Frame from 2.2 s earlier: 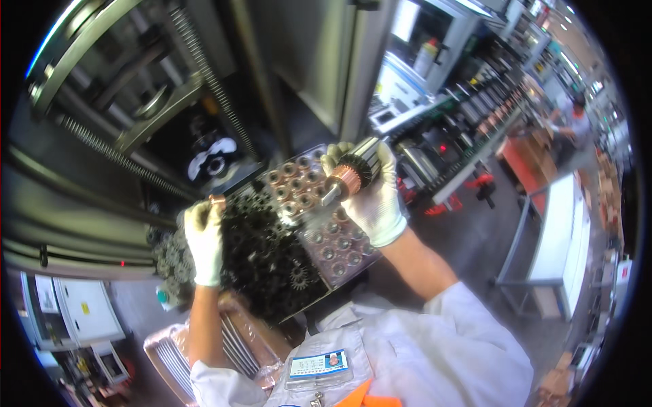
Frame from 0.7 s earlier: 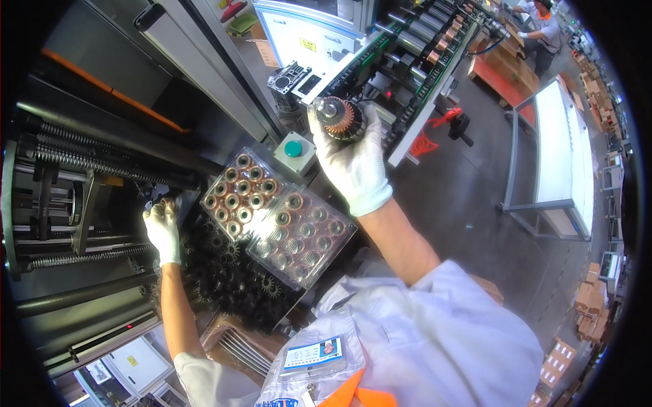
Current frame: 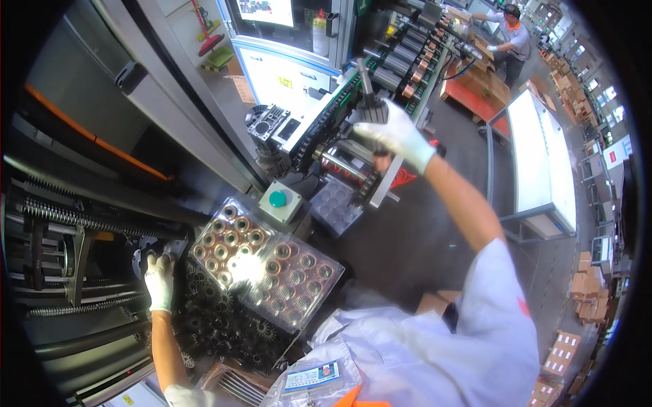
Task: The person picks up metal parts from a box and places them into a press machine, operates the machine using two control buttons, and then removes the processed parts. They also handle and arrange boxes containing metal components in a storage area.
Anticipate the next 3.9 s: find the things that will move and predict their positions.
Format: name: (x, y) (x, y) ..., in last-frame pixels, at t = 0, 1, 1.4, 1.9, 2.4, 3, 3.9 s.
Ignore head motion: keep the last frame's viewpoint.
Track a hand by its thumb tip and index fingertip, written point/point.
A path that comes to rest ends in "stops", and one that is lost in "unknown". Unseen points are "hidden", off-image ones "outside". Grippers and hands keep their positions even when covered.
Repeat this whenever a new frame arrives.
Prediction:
rotor with shaft and copper commutator: (374, 116) (367, 89) (374, 89) (370, 94) stops
left hand: (170, 264)/(168, 262) (144, 263)/(140, 262) (149, 262)/(146, 262) (149, 259)/(146, 259) (148, 261)/(138, 260) (147, 259)/(137, 257) (138, 269)/(131, 267)
right hand: (357, 125)/(364, 116) (351, 91)/(355, 86) (368, 98)/(374, 83) (357, 109)/(366, 86) (363, 159)/(360, 134) (375, 212)/(376, 191) (364, 231)/(364, 211)

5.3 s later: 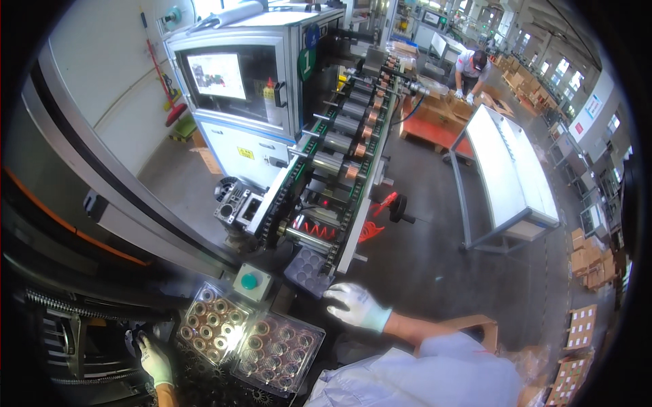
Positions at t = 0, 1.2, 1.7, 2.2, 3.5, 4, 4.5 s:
black star-shaped end insulator: hidden hidden (190, 375) (116, 339) hidden hidden hidden
slotted steel rotor core: hidden outside outside outside (123, 335) stops
black star-shaped end insulator: hidden hidden hidden hidden (201, 392) outside (166, 390)
left hand: (152, 348)/(140, 334) outside outside outside (130, 338)/(119, 331) outside outside
right hand: (331, 311)/(326, 296) (203, 397)/(182, 390) (196, 383)/(193, 377) (115, 332)/(107, 327) (212, 393)/(198, 389) outside (169, 394)/(163, 392)

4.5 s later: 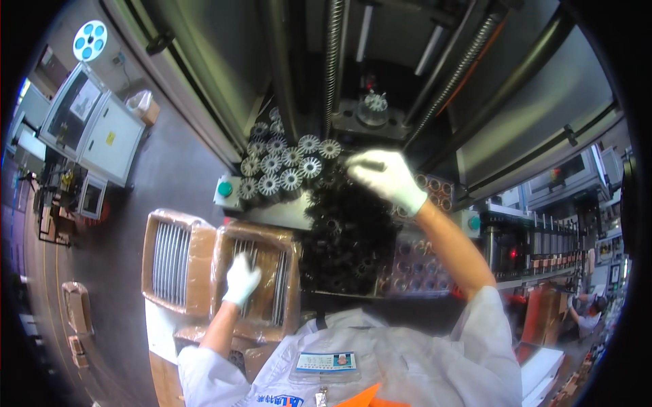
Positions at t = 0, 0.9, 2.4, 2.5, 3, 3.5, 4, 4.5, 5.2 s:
black star-shaped end insulator: (357, 166) (372, 94) hidden hidden hidden hidden hidden hidden hidden
steel shaft: (244, 258) (236, 232) (402, 101) (402, 101) hidden hidden hidden hidden hidden
copper commutator ring: hidden hidden hidden hidden hidden (449, 222) (457, 315) (398, 319) (415, 333)
red air blow gun with coiled hose: (515, 296) (515, 296) (515, 296) (515, 296) (515, 296) (515, 296) (515, 296) (514, 296) (521, 316)
left hand: (256, 268)/(247, 258) (246, 247)/(246, 240) (395, 116)/(387, 88) (397, 213)/(396, 192) (412, 248)/(418, 239) (451, 238)/(445, 226) (458, 316)/(453, 315) (403, 320)/(397, 319) (419, 331)/(414, 332)
right hand: (355, 171)/(348, 163) (381, 98)/(372, 87) (501, 221)/(507, 204) (492, 223)/(493, 209) (463, 259)/(469, 246) (448, 309)/(449, 300) (458, 354)/(457, 347) (514, 304)/(520, 292) (525, 317)/(525, 312)

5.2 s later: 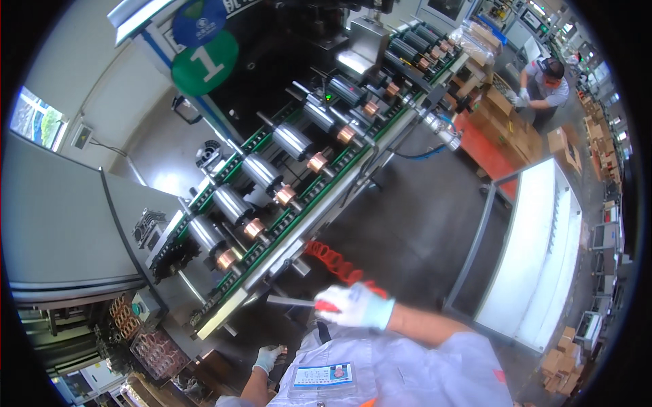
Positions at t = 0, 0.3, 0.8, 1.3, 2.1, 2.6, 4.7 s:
copper commutator ring: (282, 350) (291, 343) (326, 332) hidden hidden hidden (314, 387)
red air blow gun with coiled hose: (328, 305) (443, 236) (493, 166) (488, 88) (473, 142) (531, 178) (277, 301)
left hand: (284, 347)/(284, 349) (293, 340)/(293, 341) (330, 328)/(327, 329) (349, 338)/(347, 341) (346, 335)/(344, 335) (323, 347)/(325, 346) (313, 386)/(314, 388)
right hand: (328, 310)/(327, 298) (431, 237)/(434, 235) (486, 164)/(486, 164) (481, 84)/(482, 88) (470, 151)/(467, 146) (521, 182)/(522, 175) (281, 306)/(272, 296)

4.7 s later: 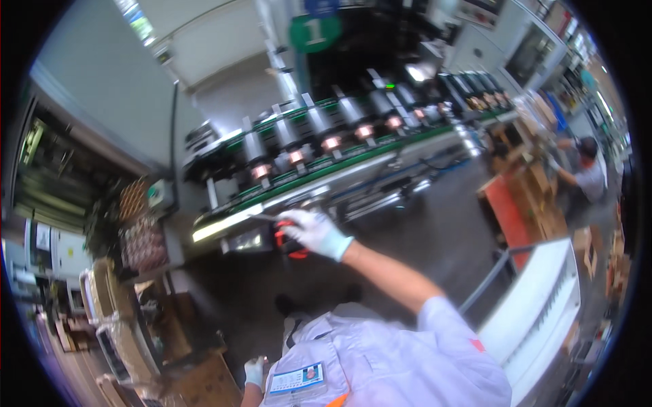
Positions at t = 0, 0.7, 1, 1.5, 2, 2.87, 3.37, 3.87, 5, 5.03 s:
slotted steel rotor core: hidden hidden (108, 175) (108, 175) (108, 169) (211, 176) (259, 161) (197, 171) hidden hidden
steel shaft: hidden hidden hidden (95, 162) (97, 158) (167, 144) (233, 138) hidden hidden hidden
copper commutator ring: (264, 359) (197, 355) (155, 324) (104, 314) (102, 297) (107, 178) (109, 180) stops
red air blow gun with coiled hose: (285, 225) (243, 235) stops
left hand: (264, 358)/(263, 360) (202, 352)/(204, 355) (161, 327)/(165, 327) (112, 319)/(116, 317) (108, 302)/(113, 301) (115, 181)/(113, 178) (117, 179)/(115, 176) (118, 190)/(115, 179) (117, 192)/(120, 178) (118, 192)/(120, 178)
right hand: (286, 230)/(283, 220) (253, 243)/(251, 221) (159, 243)/(153, 231) (106, 184)/(112, 162) (104, 175)/(109, 164) (199, 184)/(219, 171) (236, 166)/(270, 153) (199, 196)/(196, 176) (133, 233)/(130, 220) (132, 232)/(129, 219)

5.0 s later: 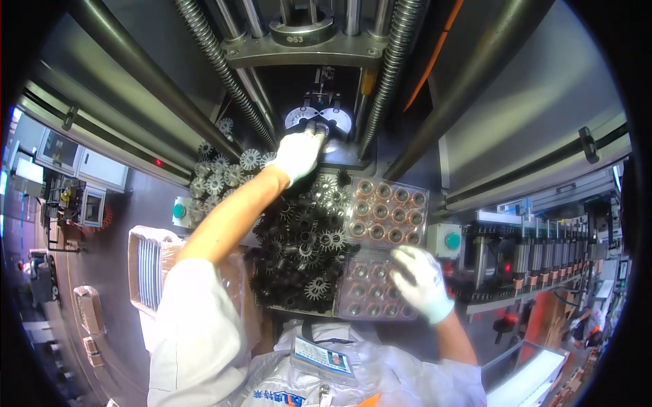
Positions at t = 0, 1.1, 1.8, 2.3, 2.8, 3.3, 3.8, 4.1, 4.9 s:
slotted steel rotor core: hidden hidden hidden (198, 211) (205, 199) (196, 224) (228, 205) (278, 113) (311, 104)
black star-shaped end insulator: hidden hidden hidden hidden (300, 208) (315, 126) (324, 101) (317, 116) hidden
left hand: (308, 150)/(320, 128) (315, 126)/(317, 134) (252, 163)/(247, 140) (200, 223)/(195, 205) (223, 219)/(219, 203) (201, 242)/(189, 234) (228, 222)/(212, 213) (279, 133)/(262, 120) (310, 121)/(310, 98)
right hand: (395, 275)/(397, 254) (325, 132)/(324, 153) (321, 161)/(326, 157) (296, 211)/(292, 198) (309, 217)/(295, 197) (332, 130)/(329, 112) (333, 96)/(331, 83) (333, 140)/(341, 117) (327, 250)/(323, 230)

